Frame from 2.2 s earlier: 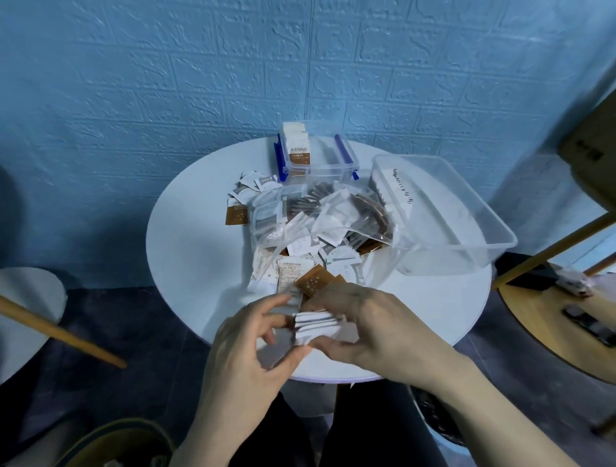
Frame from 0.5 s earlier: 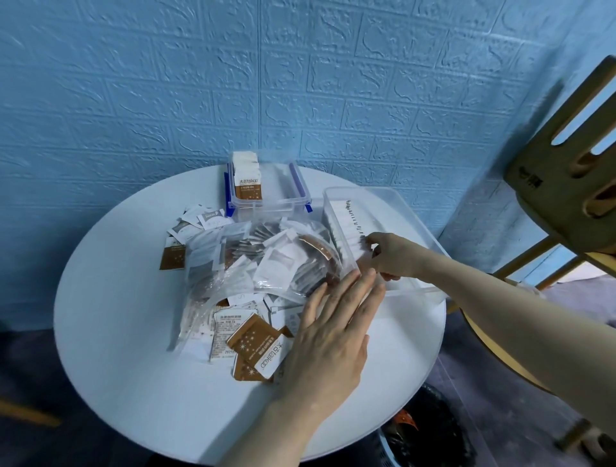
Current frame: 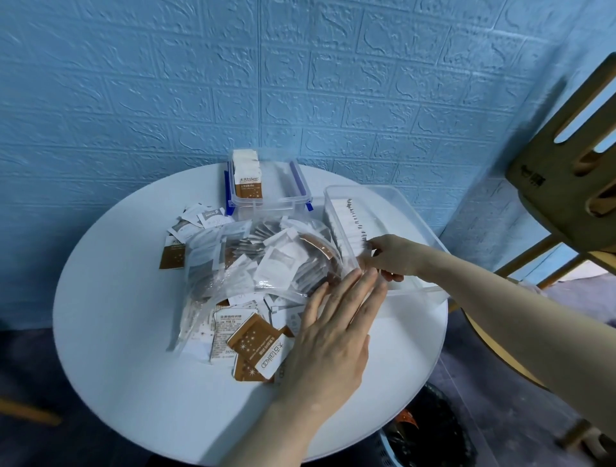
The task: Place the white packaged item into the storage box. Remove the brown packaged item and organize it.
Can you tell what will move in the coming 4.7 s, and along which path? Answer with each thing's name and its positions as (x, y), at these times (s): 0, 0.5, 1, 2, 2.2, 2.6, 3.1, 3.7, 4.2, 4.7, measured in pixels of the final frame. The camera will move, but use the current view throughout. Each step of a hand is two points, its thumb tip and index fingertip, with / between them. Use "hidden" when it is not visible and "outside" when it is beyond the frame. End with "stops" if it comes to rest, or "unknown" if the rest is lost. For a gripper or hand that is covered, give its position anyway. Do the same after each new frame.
stack of white packets: (370, 257) (369, 258) (358, 251) hidden hidden hidden hidden hidden hidden hidden
stack of brown and white sugar packets: (259, 349) (259, 349) (259, 349) (262, 359) (261, 361) (256, 365) (256, 371) (249, 376) (254, 375) (239, 391)
left hand: (364, 339)/(379, 280) (362, 337)/(379, 281) (351, 337)/(366, 293) (253, 377)/(248, 368) (262, 389)/(254, 348) (254, 377)/(243, 364) (245, 383)/(239, 380) (249, 391)/(239, 378) (247, 390)/(241, 371) (247, 399)/(240, 386)
right hand: (358, 260)/(366, 266) (361, 267)/(366, 270) (376, 238)/(385, 209) (251, 383)/(277, 329) (270, 383)/(279, 341) (281, 359)/(295, 351) (272, 365)/(288, 339) (270, 380)/(264, 383) (280, 380)/(300, 360) (258, 370)/(259, 373)

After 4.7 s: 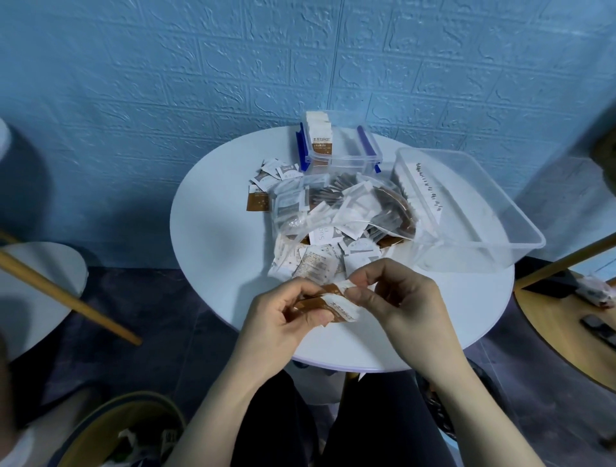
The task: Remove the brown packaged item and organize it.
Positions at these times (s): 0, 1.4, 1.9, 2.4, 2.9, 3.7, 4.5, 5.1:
stack of brown and white sugar packets: (329, 304) (316, 286) (316, 293) (319, 305) (312, 309) (309, 311) (323, 308) (338, 315)
left hand: (331, 315)/(331, 300) (312, 292)/(308, 271) (324, 299)/(309, 275) (320, 304)/(312, 280) (316, 309)/(303, 291) (319, 314)/(307, 288) (335, 324)/(313, 300) (334, 332)/(332, 281)
right hand: (346, 290)/(351, 289) (343, 312)/(356, 314) (344, 304)/(352, 319) (342, 295)/(331, 288) (324, 276)/(324, 251) (347, 254)/(344, 259) (330, 325)/(337, 299) (344, 321)/(347, 289)

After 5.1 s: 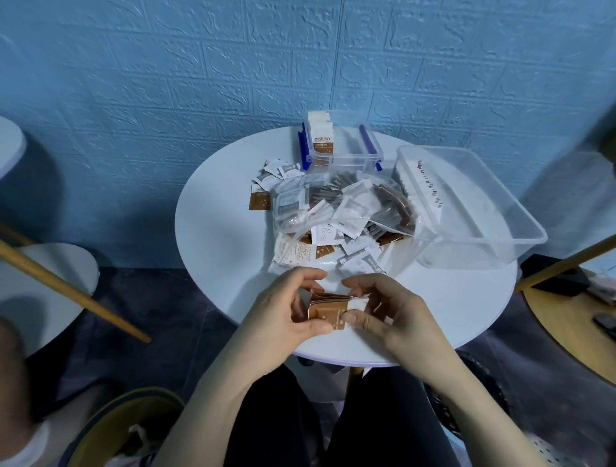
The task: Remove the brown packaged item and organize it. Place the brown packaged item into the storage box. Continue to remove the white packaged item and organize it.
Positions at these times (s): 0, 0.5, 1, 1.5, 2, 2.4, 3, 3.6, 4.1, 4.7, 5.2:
stack of brown and white sugar packets: (336, 310) (339, 308) (340, 308) (354, 165) (338, 129) (323, 139) (325, 143) (324, 145) (325, 156) stops
left hand: (333, 327)/(330, 276) (335, 335)/(327, 294) (337, 330)/(330, 295) (350, 203)/(336, 159) (325, 158)/(325, 139) (324, 160)/(325, 142) (325, 161)/(325, 141) (325, 161)/(324, 142) (316, 158)/(316, 139) (359, 285)/(351, 262) (339, 316)/(321, 278)
right hand: (342, 316)/(345, 285) (345, 327)/(341, 292) (338, 328)/(343, 291) (362, 200)/(365, 170) (351, 143)/(349, 129) (322, 160)/(313, 133) (330, 158)/(332, 121) (332, 164)/(331, 144) (360, 127)/(349, 103) (362, 277)/(365, 241) (357, 305)/(366, 266)

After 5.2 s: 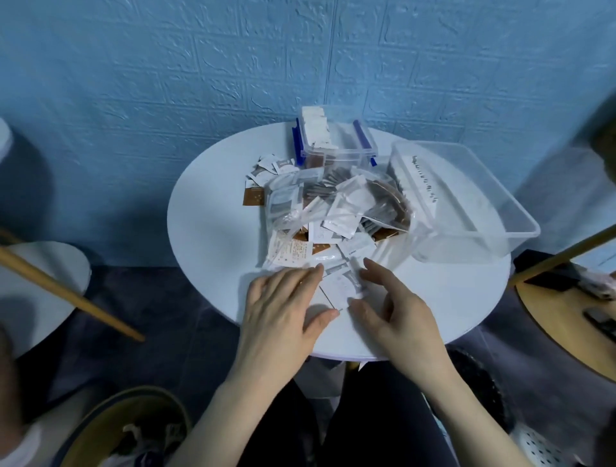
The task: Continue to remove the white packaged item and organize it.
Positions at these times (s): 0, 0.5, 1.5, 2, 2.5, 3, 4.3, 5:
stack of white packets: (336, 287) (337, 286) (300, 273) (299, 276) (315, 289) (297, 246) (306, 259) (308, 259)
left hand: (335, 311)/(316, 273) (331, 285)/(325, 284) (298, 274)/(302, 272) (295, 285)/(303, 263) (297, 289)/(311, 267) (300, 247)/(295, 238) (310, 257)/(312, 212) (309, 258)/(309, 215)
right hand: (352, 300)/(361, 261) (341, 296)/(343, 278) (321, 295)/(356, 275) (349, 285)/(363, 281) (340, 300)/(339, 306) (341, 276)/(338, 258) (369, 240)/(376, 214) (338, 233)/(351, 216)

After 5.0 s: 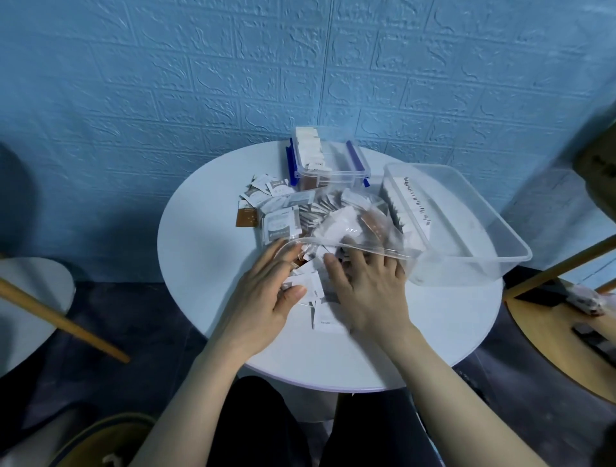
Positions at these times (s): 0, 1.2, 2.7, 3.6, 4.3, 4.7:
stack of white packets: (301, 284) (298, 297) (275, 314) (299, 317) stops
single white packet: hidden (338, 335) (320, 323) (348, 367) (357, 364) (360, 331)
left hand: (303, 283)/(302, 239) (300, 299)/(293, 299) (271, 315)/(269, 300) (304, 319)/(293, 332) (299, 322)/(299, 305) (301, 329)/(302, 299)
right hand: (332, 258)/(345, 239) (332, 350)/(352, 314) (324, 361)/(322, 332) (337, 380)/(346, 360) (359, 384)/(359, 372) (372, 326)/(380, 338)

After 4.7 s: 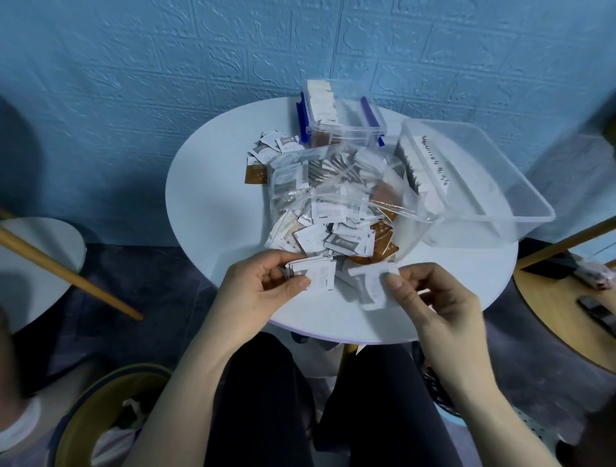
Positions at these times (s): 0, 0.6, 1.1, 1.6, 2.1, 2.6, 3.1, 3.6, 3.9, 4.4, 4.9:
single white packet: (373, 284) (317, 283) hidden hidden hidden hidden hidden hidden hidden hidden hidden
single white packet: hidden (343, 242) (352, 252) (351, 259) (349, 263) (352, 275) (320, 279) hidden hidden hidden hidden
single white packet: hidden hidden hidden hidden hidden hidden hidden (352, 270) (350, 268) (379, 259) (324, 276)
right hand: (386, 279)/(393, 292) (330, 282)/(342, 284) (365, 263)/(362, 252) (355, 267)/(355, 251) (362, 269)/(367, 269) (372, 265)/(359, 259) (331, 275)/(344, 255) (339, 282)/(351, 266) (347, 279)/(348, 261) (397, 257)/(400, 257) (339, 277)/(336, 273)

